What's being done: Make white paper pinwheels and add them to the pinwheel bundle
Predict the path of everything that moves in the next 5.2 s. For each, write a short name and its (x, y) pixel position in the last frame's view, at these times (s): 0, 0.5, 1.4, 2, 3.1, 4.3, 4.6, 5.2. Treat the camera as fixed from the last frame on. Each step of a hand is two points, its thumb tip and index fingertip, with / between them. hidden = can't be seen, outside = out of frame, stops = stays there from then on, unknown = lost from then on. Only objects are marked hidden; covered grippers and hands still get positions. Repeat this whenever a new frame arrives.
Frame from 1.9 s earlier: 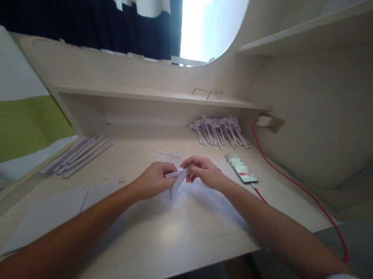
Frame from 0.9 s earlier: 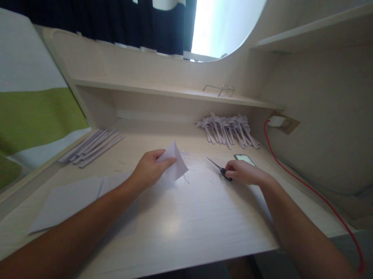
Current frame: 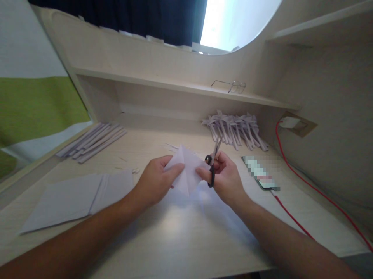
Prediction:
white paper square: (186, 169) (182, 158) (175, 148) (175, 149) (182, 156) (190, 178) (195, 171) (173, 143)
black-handled scissors: (213, 159) (213, 159) (193, 187) (194, 187) (195, 184) (215, 163) (224, 162) (199, 183)
left hand: (187, 166)/(184, 172) (176, 155)/(173, 167) (170, 146)/(167, 159) (170, 150)/(164, 165) (179, 155)/(175, 166) (182, 178)/(183, 180) (195, 175)/(192, 184) (173, 146)/(164, 159)
right hand: (195, 171)/(209, 165) (200, 170)/(207, 172) (182, 202)/(195, 197) (183, 198)/(199, 198) (183, 194)/(199, 195) (200, 172)/(206, 173) (204, 170)/(212, 168) (192, 202)/(202, 194)

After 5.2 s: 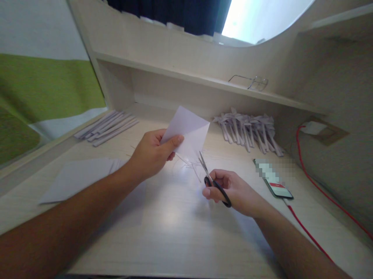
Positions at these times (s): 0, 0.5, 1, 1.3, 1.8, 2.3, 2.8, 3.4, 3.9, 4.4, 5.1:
white paper square: (186, 134) (190, 137) (193, 142) (194, 144) (194, 144) (182, 132) (203, 171) (184, 135) (187, 138) (188, 138) (192, 143)
black-handled scissors: (209, 179) (208, 179) (208, 178) (208, 178) (208, 177) (219, 170) (238, 161) (214, 168) (206, 179) stops
left hand: (186, 137)/(176, 150) (189, 141)/(178, 154) (190, 145)/(180, 158) (191, 146)/(181, 159) (192, 147)/(181, 160) (181, 137)/(175, 145) (204, 164)/(197, 170) (182, 140)/(178, 147) (186, 142)/(180, 150) (186, 141)/(181, 149) (191, 146)/(182, 155)
right hand: (200, 197)/(211, 191) (198, 193)/(211, 192) (197, 190)/(212, 191) (197, 189)/(211, 191) (197, 187)/(212, 190) (207, 179)/(220, 180) (214, 167)/(226, 169) (203, 178)/(212, 180) (195, 191)/(209, 190) (197, 191)/(211, 192) (197, 189)/(211, 192)

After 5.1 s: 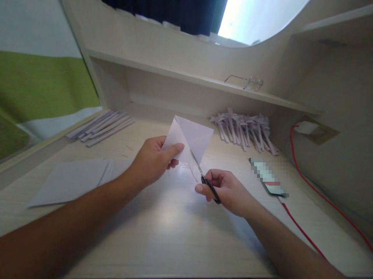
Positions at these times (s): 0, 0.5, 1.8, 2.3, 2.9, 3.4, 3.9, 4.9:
white paper square: (188, 143) (189, 144) (196, 162) (182, 129) (185, 133) (187, 135) (189, 139) (187, 137)
black-handled scissors: (203, 178) (204, 177) (233, 159) (210, 169) (203, 177) (204, 176) (204, 175) (221, 158)
left hand: (187, 146)/(178, 155) (188, 148)/(180, 159) (196, 158)/(194, 163) (180, 138)/(175, 144) (182, 140)/(174, 149) (184, 141)/(175, 152) (185, 145)/(177, 157) (183, 143)/(175, 156)
right hand: (193, 189)/(207, 191) (192, 186)/(207, 189) (210, 168)/(218, 166) (198, 178)/(204, 181) (193, 190)/(206, 190) (193, 187)/(207, 190) (192, 186)/(207, 189) (209, 165)/(214, 169)

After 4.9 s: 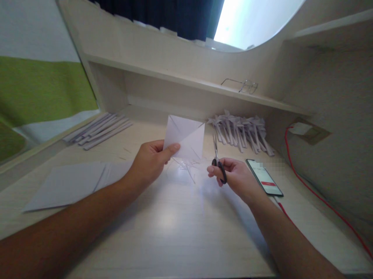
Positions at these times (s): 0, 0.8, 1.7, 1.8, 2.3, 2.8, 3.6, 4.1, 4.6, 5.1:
white paper square: (184, 139) (176, 141) (183, 163) (182, 161) stops
black-handled scissors: (217, 159) (218, 186) (218, 182) stops
left hand: (180, 145)/(172, 158) (186, 154)/(180, 151) (190, 163)/(186, 167) (188, 159)/(186, 160) (188, 161)/(186, 161) (191, 161)/(189, 161) stops
right hand: (206, 166)/(211, 171) (227, 188)/(232, 184) (205, 172)/(208, 160) (204, 178)/(205, 164) (201, 183)/(195, 180) (200, 179)/(199, 179) (205, 173)/(209, 167) (203, 176)/(201, 176) stops

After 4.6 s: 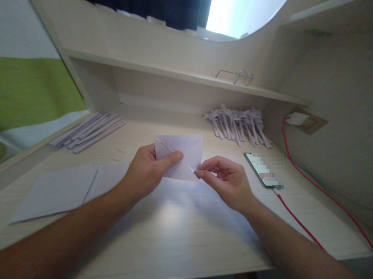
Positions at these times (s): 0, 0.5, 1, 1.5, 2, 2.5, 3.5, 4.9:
white paper square: (178, 157) (179, 158) (178, 158) (179, 161) (185, 162) (179, 156) stops
left hand: (184, 155)/(183, 159) (186, 156)/(184, 159) (186, 155)/(183, 159) (186, 157)/(181, 159) (188, 161)/(182, 145) (185, 157)/(184, 155) (187, 158)/(182, 163) (185, 157)/(182, 160)
right hand: (197, 174)/(199, 172) (198, 173)/(200, 172) (198, 174)/(199, 173) (197, 171)/(205, 165) (204, 165)/(211, 163) (205, 170)/(198, 167) (200, 170)/(207, 168) (200, 178)/(194, 175)

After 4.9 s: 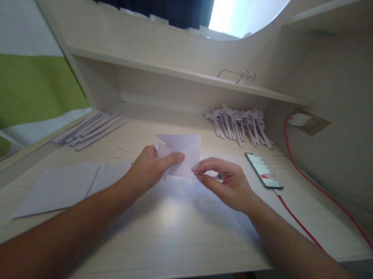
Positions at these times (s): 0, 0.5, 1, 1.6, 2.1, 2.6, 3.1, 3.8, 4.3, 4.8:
left hand: (186, 156)/(183, 159) (187, 159)/(183, 164) (189, 161)/(182, 167) (188, 161)/(183, 164) (188, 160)/(181, 149) (182, 151)/(169, 132) unknown
right hand: (200, 177)/(195, 174) (198, 175)/(195, 175) (197, 174)/(196, 175) (197, 176)/(197, 177) (205, 165)/(213, 160) (203, 162)/(212, 162) (201, 172)/(197, 165) (199, 173)/(195, 172) (199, 175)/(197, 175) (199, 174)/(199, 174)

